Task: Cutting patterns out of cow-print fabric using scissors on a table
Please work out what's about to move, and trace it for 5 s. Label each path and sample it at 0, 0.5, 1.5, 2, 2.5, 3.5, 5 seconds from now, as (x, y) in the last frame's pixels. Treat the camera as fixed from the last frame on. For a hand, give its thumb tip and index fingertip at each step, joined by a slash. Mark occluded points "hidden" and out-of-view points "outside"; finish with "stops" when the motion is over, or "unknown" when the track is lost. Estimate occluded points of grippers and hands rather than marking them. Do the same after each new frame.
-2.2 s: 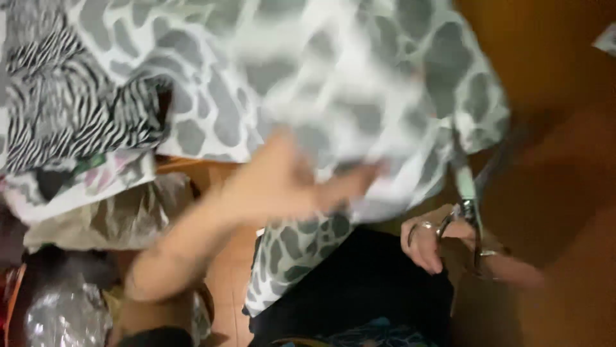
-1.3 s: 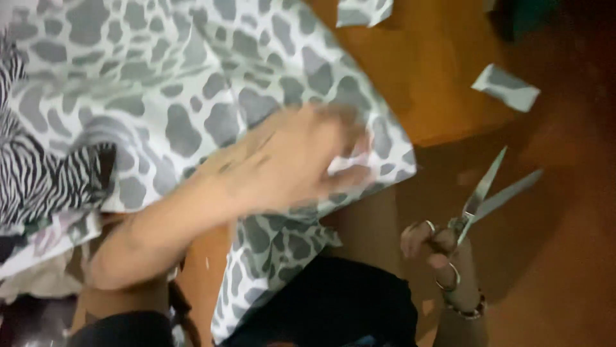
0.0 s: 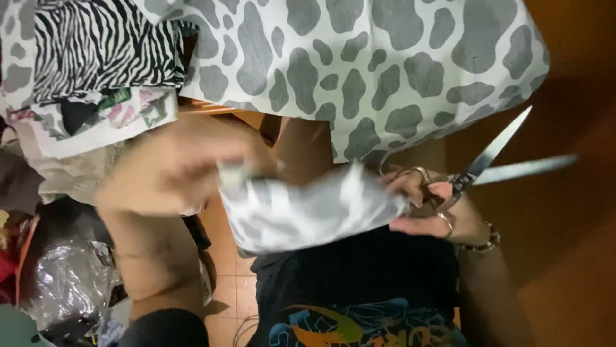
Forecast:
metal scissors: (463, 181) (563, 159) (432, 206) (430, 200) (406, 191) (400, 193) (375, 182)
cow-print fabric sheet: (356, 106) (367, 37) (365, 79) (359, 89) (351, 98) (352, 97) (342, 96)
right hand: (400, 228)/(419, 201) (453, 181)/(492, 187) (424, 269)/(426, 240) (437, 257)/(445, 223) (411, 250)/(428, 210) (403, 242)/(425, 226) (382, 225)/(402, 208)

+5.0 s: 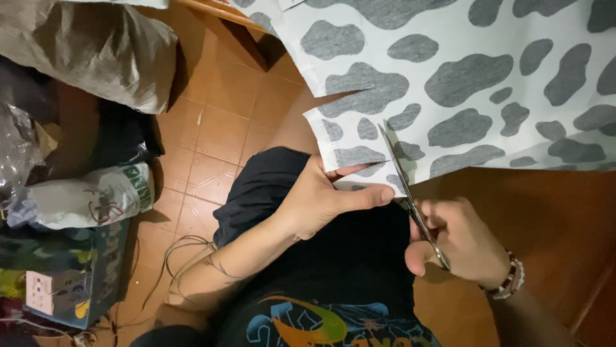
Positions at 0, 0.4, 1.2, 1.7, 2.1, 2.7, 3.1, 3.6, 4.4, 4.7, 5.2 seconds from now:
metal scissors: (410, 200) (407, 205) (355, 200) (350, 202) (351, 204) (351, 202) (342, 192) (339, 190) (372, 190) (373, 184) (381, 167)
cow-print fabric sheet: (448, 82) (447, 82) (392, 80) (383, 83) (386, 87) (388, 92) (383, 87) (388, 89) (429, 62) (426, 47) (424, 32)
bunch of small cow-print fabric scraps: hidden (362, 181) (282, 139) (271, 141) (273, 142) (275, 145) (270, 147) (268, 152) (240, 92) (247, 61) (254, 66)
left hand: (388, 196)/(389, 170) (372, 201)/(378, 180) (313, 148)/(313, 132) (309, 157)/(307, 143) (310, 158)/(307, 148) (310, 161)/(307, 152) (307, 165)/(304, 156) (306, 170)/(299, 164) (298, 92)/(250, 115) (333, 79)/(320, 51) (334, 83)/(327, 55)
right hand: (403, 261)/(427, 243) (399, 273)/(419, 248) (343, 255)/(353, 226) (327, 262)/(353, 231) (331, 262)/(355, 236) (323, 251)/(356, 247) (321, 256)/(348, 236) (311, 240)/(349, 230) (356, 255)/(374, 240) (351, 243)/(378, 236) (378, 216)/(377, 220)

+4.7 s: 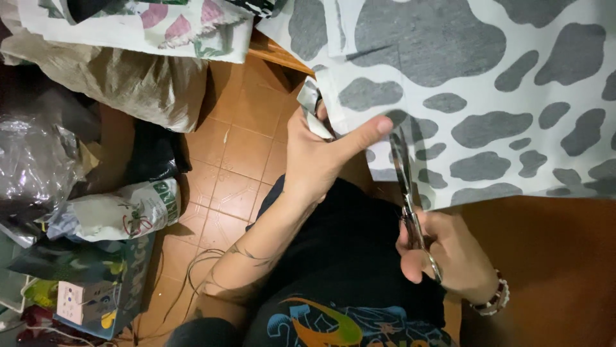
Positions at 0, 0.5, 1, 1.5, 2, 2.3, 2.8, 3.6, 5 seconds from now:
metal scissors: (409, 207) (420, 193) (420, 195) (418, 193) (414, 195) (411, 194) (390, 188) (381, 186) (359, 166)
cow-print fabric sheet: (467, 101) (466, 90) (467, 94) (458, 97) (452, 99) (449, 100) (416, 100) (398, 106) (367, 102)
bunch of small cow-print fabric scraps: (313, 108) (319, 112) (320, 115) (319, 115) (313, 117) (310, 121) (288, 141) (278, 148) (263, 155)
left hand: (387, 124)/(373, 100) (388, 128)/(379, 103) (386, 133)/(380, 107) (383, 133)/(379, 109) (378, 135)/(373, 113) (375, 138)/(370, 114) (349, 160)/(341, 122) (335, 166)/(328, 127) (312, 173)/(310, 145)
right hand: (391, 260)/(414, 255) (421, 238)/(416, 241) (419, 230)/(423, 251) (416, 231)/(424, 251) (394, 252)/(419, 247) (382, 251)/(424, 246) (373, 251)/(395, 233) (356, 242)/(390, 235) (338, 224)/(365, 219)

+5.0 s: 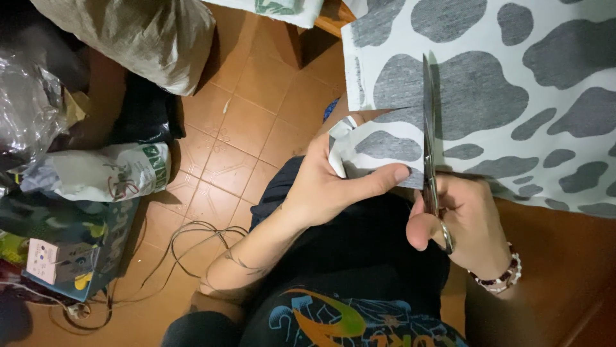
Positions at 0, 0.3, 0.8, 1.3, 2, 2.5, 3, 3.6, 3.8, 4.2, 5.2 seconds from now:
metal scissors: (430, 169) (425, 164) (421, 166) (411, 165) (405, 161) (405, 168) (341, 182) (329, 182) (328, 184) (329, 181) (316, 163)
cow-print fabric sheet: (486, 101) (480, 99) (476, 105) (476, 105) (476, 105) (476, 105) (418, 102) (399, 116) (401, 118) (402, 118) (393, 119)
bunch of small cow-print fabric scraps: (339, 145) (330, 143) (316, 112) (327, 149) (332, 158) (277, 115) (221, 118) (209, 126) (209, 126) (209, 126) (192, 137)
left hand: (402, 174)/(397, 141) (376, 153)/(335, 164) (318, 120)/(335, 128) (380, 153)/(378, 126) (381, 157)/(382, 143) (300, 112)/(300, 118) (285, 108)/(244, 133) (282, 125)/(233, 140) (281, 127)/(234, 141) (280, 127)/(232, 141) (267, 135)/(215, 154)
right hand: (403, 230)/(424, 225) (404, 223)/(419, 218) (410, 228)/(419, 218) (404, 244)/(421, 219) (403, 225)/(405, 214) (410, 241)/(412, 214) (327, 254)/(345, 221) (307, 246)/(333, 223) (307, 251)/(335, 225) (309, 247)/(334, 226) (292, 229)/(320, 206)

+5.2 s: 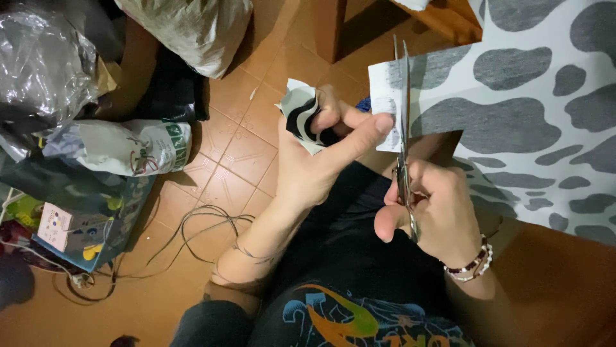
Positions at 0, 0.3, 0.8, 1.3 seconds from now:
metal scissors: (403, 159) (400, 152) (402, 155) (403, 142)
right hand: (376, 226)/(395, 206) (368, 216)/(398, 204) (377, 218)/(407, 203) (371, 204)/(405, 199)

